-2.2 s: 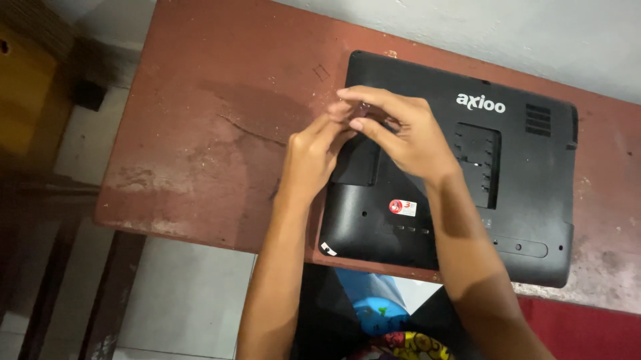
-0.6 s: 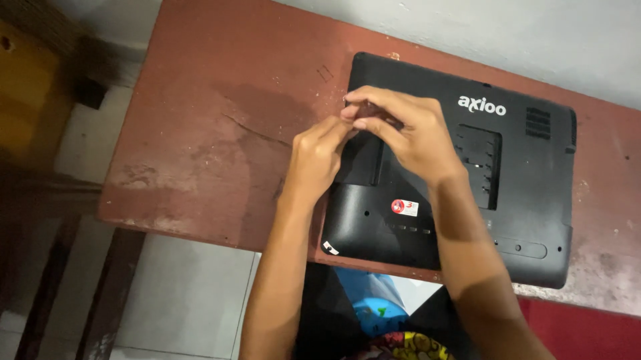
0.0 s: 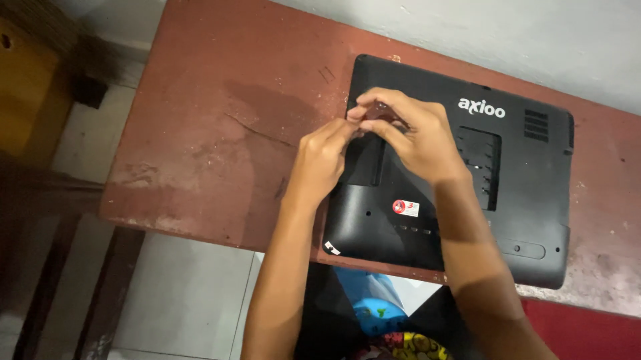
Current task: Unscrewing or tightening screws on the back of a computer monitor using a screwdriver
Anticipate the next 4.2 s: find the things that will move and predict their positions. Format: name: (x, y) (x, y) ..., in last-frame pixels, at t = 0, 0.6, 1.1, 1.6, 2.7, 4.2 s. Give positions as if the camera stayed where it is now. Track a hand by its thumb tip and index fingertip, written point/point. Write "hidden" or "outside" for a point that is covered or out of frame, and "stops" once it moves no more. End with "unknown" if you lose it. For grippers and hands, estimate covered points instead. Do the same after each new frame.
left hand: (345, 133)/(365, 131) (353, 135)/(362, 133) (357, 132)/(369, 128) (350, 136)/(367, 127) (364, 138)/(349, 128) (353, 132)/(365, 128)
right hand: (361, 122)/(358, 95) (355, 124)/(350, 98) (358, 123)/(351, 94) (358, 124)/(354, 93) (366, 81)/(372, 114) (352, 116)/(363, 102)

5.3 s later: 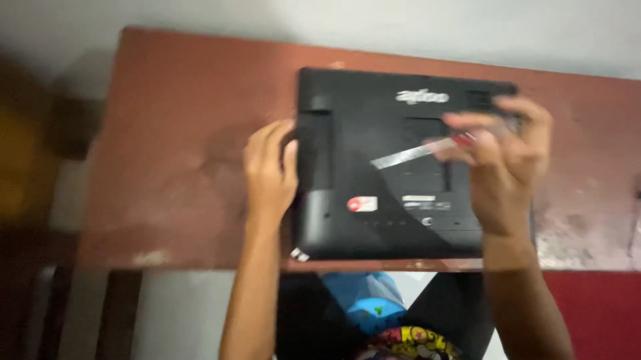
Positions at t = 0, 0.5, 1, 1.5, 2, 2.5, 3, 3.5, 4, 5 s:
black Axioo monitor: (413, 166) (401, 170) (400, 158) (414, 177) (419, 172) stops
screwdriver with clear and red handle: (449, 144) outside outside (629, 100) (579, 156) (594, 205) (571, 227) (505, 232) (517, 224) (511, 219)
left hand: (289, 143)/(290, 127) (447, 101)/(428, 72) (452, 94)/(433, 67) (463, 107)/(458, 76) (519, 192)/(508, 160) (509, 233)/(510, 232) (475, 240)/(478, 241) (430, 249)/(438, 243) (405, 277)/(355, 250) (437, 272)/(414, 244)
right hand: (481, 129)/(500, 102) outside outside outside (600, 154)/(630, 134) (618, 206)/outside (589, 229)/(635, 204) (517, 234)/(544, 198) (535, 223)/(569, 206) (535, 216)/(547, 196)

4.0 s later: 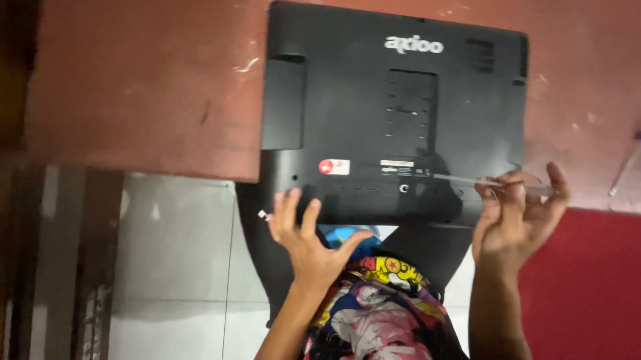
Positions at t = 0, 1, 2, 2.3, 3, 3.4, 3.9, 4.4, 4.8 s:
screwdriver with clear and red handle: (493, 184) (486, 179) (499, 229) (594, 248) (604, 249) (600, 248) (583, 245) (588, 239) (598, 237)
left hand: (369, 232)/(316, 203) (400, 229)/(378, 200) (462, 248)/(459, 235) (498, 260)/(494, 222) (522, 222)/(545, 209) (537, 217)/(549, 209) (549, 230)/(549, 207) (543, 232)/(550, 208) (586, 236)/(585, 223)
right hand: (511, 184)/(551, 167) (512, 177)/(530, 156) (520, 228)/(553, 203) (614, 254)/outside (598, 254)/outside (589, 252)/outside (572, 250)/(625, 234) (572, 235)/(595, 226) (579, 225)/(592, 232)

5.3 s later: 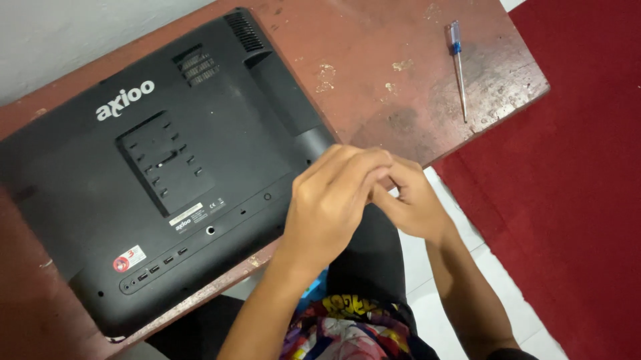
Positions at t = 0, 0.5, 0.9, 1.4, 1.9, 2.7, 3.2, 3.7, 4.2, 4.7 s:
left hand: (374, 163)/(385, 165) (377, 173)/(369, 166) (383, 172)/(369, 165) (380, 171)/(375, 148) (368, 173)/(399, 157) (386, 173)/(385, 190) (375, 171)/(393, 162) (378, 174)/(375, 178) (375, 188)/(380, 178) (388, 185)/(383, 177)
right hand: (366, 179)/(370, 192) (364, 170)/(382, 174) (352, 172)/(378, 182) (361, 170)/(360, 172) (363, 180)/(346, 171) (360, 175)/(350, 168) (372, 190)/(375, 191) (377, 187)/(381, 205) (370, 179)/(379, 176) (364, 171)/(370, 168)

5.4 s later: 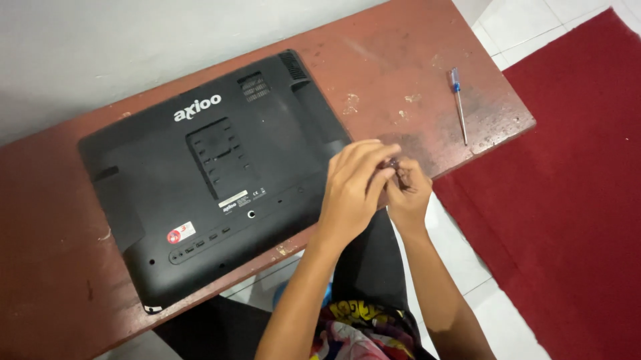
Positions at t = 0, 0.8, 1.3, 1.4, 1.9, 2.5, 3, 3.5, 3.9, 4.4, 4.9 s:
screwdriver with clear and red handle: (388, 164) (375, 191) (394, 229) (396, 233) (444, 228) (414, 175) (393, 174) (383, 169) (392, 177) (386, 180) (397, 180)
left hand: (393, 168)/(397, 146) (345, 171)/(342, 166) (344, 199)/(350, 194) (349, 198)/(352, 192) (352, 199)/(354, 192) (361, 196)/(355, 185) (363, 197)/(356, 184) (360, 199)/(356, 187) (359, 203)/(354, 189) (357, 208)/(352, 191) (310, 268)/(315, 256)
right hand: (387, 169)/(391, 170) (373, 180)/(366, 176) (394, 236)/(386, 232) (397, 241)/(389, 246) (440, 230)/(442, 230) (397, 179)/(411, 164) (379, 177)/(387, 164) (388, 174)/(390, 153) (380, 179)/(401, 165) (379, 180)/(387, 164) (402, 169)/(413, 150)

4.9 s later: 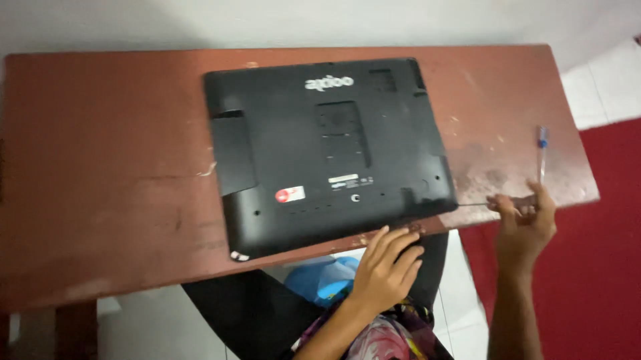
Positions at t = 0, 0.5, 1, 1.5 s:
screwdriver with clear and red handle: (498, 204) (492, 198) (489, 195) (485, 195)
left hand: (419, 259)/(421, 249) (251, 210)/(239, 204) (265, 210)/(248, 200) (268, 200)/(252, 192)
right hand: (505, 195)/(527, 182) (492, 197)/(505, 186) (487, 197)/(508, 176) (469, 194)/(478, 194)

